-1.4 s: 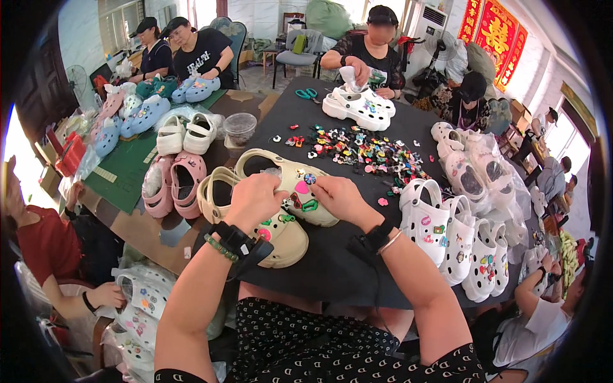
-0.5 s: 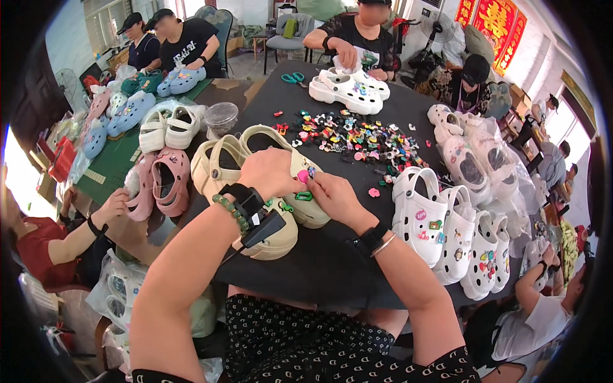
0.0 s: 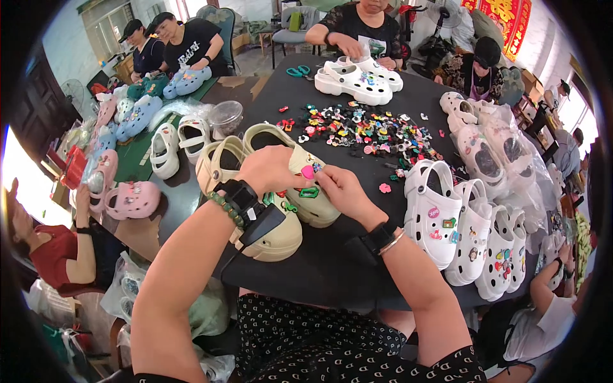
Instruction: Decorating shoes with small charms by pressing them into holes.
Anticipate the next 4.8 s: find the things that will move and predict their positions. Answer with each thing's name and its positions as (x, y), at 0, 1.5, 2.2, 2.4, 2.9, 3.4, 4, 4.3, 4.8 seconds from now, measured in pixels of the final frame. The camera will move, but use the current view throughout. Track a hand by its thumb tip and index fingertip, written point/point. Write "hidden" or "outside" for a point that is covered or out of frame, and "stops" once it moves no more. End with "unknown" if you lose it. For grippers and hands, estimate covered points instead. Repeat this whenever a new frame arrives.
beige clog with pink and green charms: (297, 174) (294, 177) (294, 180) (290, 180) (288, 178) (289, 176) (282, 179) (279, 181) (216, 162)
beige clog with green and red charms: (257, 213) (257, 213) (257, 213) (257, 213) (257, 213) (257, 213) (257, 213) (252, 224) (198, 220)
small brown charm: hidden hidden hidden hidden hidden hidden (358, 159) (372, 182) (379, 207)
left hand: (310, 184)/(286, 170) (302, 183)/(287, 165) (296, 188)/(286, 176) (295, 187)/(283, 176) (294, 189)/(281, 176) (297, 187)/(282, 174) (279, 187)/(264, 178) (275, 182)/(260, 171) (189, 166)/(186, 168)
right hand: (315, 176)/(319, 184) (323, 183)/(344, 171) (318, 191)/(325, 177) (317, 191)/(325, 180) (317, 187)/(321, 184) (318, 187)/(322, 184) (362, 160)/(362, 171) (376, 185)/(383, 186) (351, 252)/(357, 236)

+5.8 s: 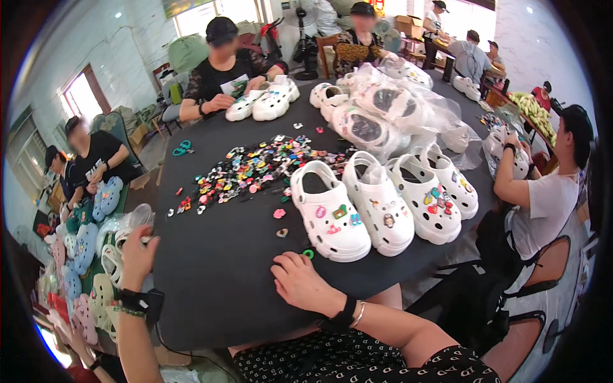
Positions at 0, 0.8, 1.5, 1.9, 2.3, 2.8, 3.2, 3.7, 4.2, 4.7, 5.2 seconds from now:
white clog with pink and flip-flop charms: (329, 211) (331, 212) (169, 301) (181, 307) (185, 308) (188, 309) stops
white clog with cartoon girl charm: (378, 203) (382, 203) (177, 253) (187, 265) (185, 266) (182, 268) (181, 266) (179, 267) (174, 265) (168, 266) (167, 267)
pile of colorful charms: (257, 169) (257, 169) (257, 169) (257, 169) (257, 169) (264, 168) (270, 170) (257, 173) (259, 174) (256, 177) (258, 179)
left hand: (154, 244)/(146, 229) (364, 202)/(356, 190) (155, 266)/(146, 265) (168, 273)/(158, 272) (171, 275)/(162, 274) (175, 277)/(165, 276) (173, 279)/(163, 278) (174, 279)/(163, 277) stops
right hand: (279, 283)/(276, 270) (275, 288)/(268, 273) (277, 285)/(273, 272) (281, 285)/(276, 269) (315, 245)/(311, 228) (283, 174)/(292, 158) (281, 243)/(274, 218) (314, 202)/(307, 187) (259, 170)/(265, 153) (278, 225)/(262, 195) (310, 196)/(300, 186)

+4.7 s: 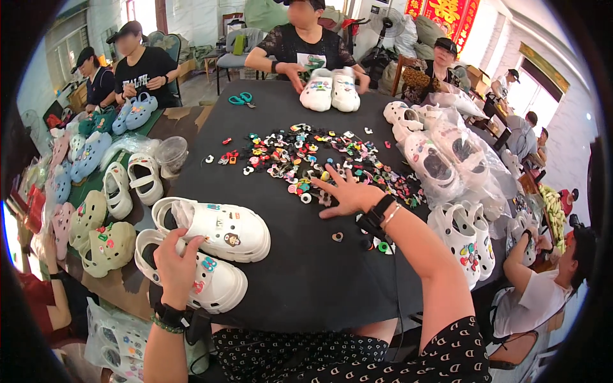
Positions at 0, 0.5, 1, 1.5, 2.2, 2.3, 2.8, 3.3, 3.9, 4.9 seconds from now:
white clog with pink and flip-flop charms: (199, 277) (199, 277) (197, 278) (198, 276) (197, 273) (194, 272) (190, 270) (182, 275) (225, 273) (274, 286)
white clog with cartoon girl charm: (214, 229) (214, 230) (212, 231) (217, 232) (215, 239) (215, 239) (225, 236) (220, 234) stops
pile of colorful charms: (316, 163) (312, 164) (323, 167) stops
left hand: (198, 239)/(185, 233) (197, 239)/(184, 232) (196, 242)/(184, 235) (194, 236)/(181, 231) (195, 233)/(181, 226) (196, 232)/(182, 226) (190, 230)/(178, 222) (167, 251)/(159, 247) (195, 261)/(205, 251) (277, 271)/(285, 265)
right hand: (322, 219)/(314, 182) (363, 204)/(354, 190) (258, 183)/(268, 162) (301, 236)/(297, 207) (359, 275)/(365, 244) (363, 279)/(372, 247) (369, 278)/(380, 259) (367, 281)/(380, 261) (368, 281)/(380, 262) (384, 267)/(395, 243)

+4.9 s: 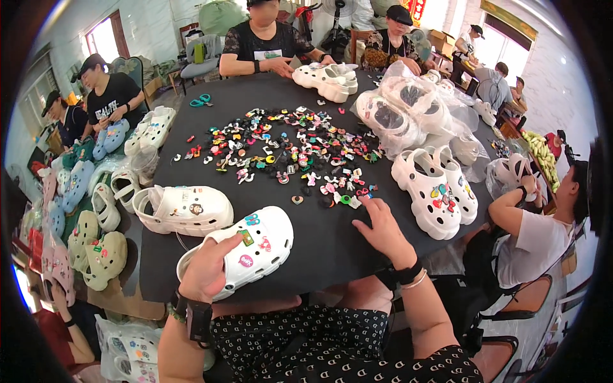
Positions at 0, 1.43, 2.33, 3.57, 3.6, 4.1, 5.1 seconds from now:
left hand: (238, 236)/(248, 231) (246, 250)/(249, 238) (242, 248)/(245, 235) (249, 251)/(251, 239) (249, 251)/(251, 239) (253, 254)/(259, 244) (263, 259)/(269, 249)
right hand: (355, 224)/(361, 199) (364, 200)/(366, 198) (338, 194)/(339, 183) (303, 197)/(305, 190) (303, 195)/(305, 190) (274, 240)/(269, 237) (277, 243)/(275, 245)

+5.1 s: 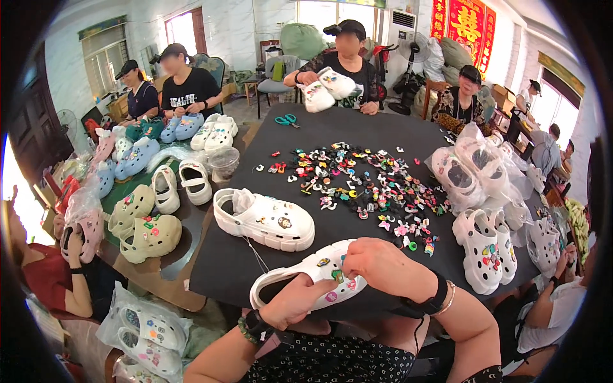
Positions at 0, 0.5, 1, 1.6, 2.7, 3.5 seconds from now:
white clog with pink and flip-flop charms: (314, 277) (317, 281) (321, 281) (322, 281) (315, 269) (287, 251)
left hand: (336, 281)/(339, 274) (345, 280)/(350, 263) (349, 286)/(351, 266) (350, 286)/(352, 268) (288, 305)/(284, 292) (236, 246)/(237, 234)
right hand: (355, 270)/(353, 271) (360, 268)/(340, 237) (366, 269)/(349, 249) (364, 275)/(359, 256) (398, 278)/(400, 268) (395, 274)/(396, 267)

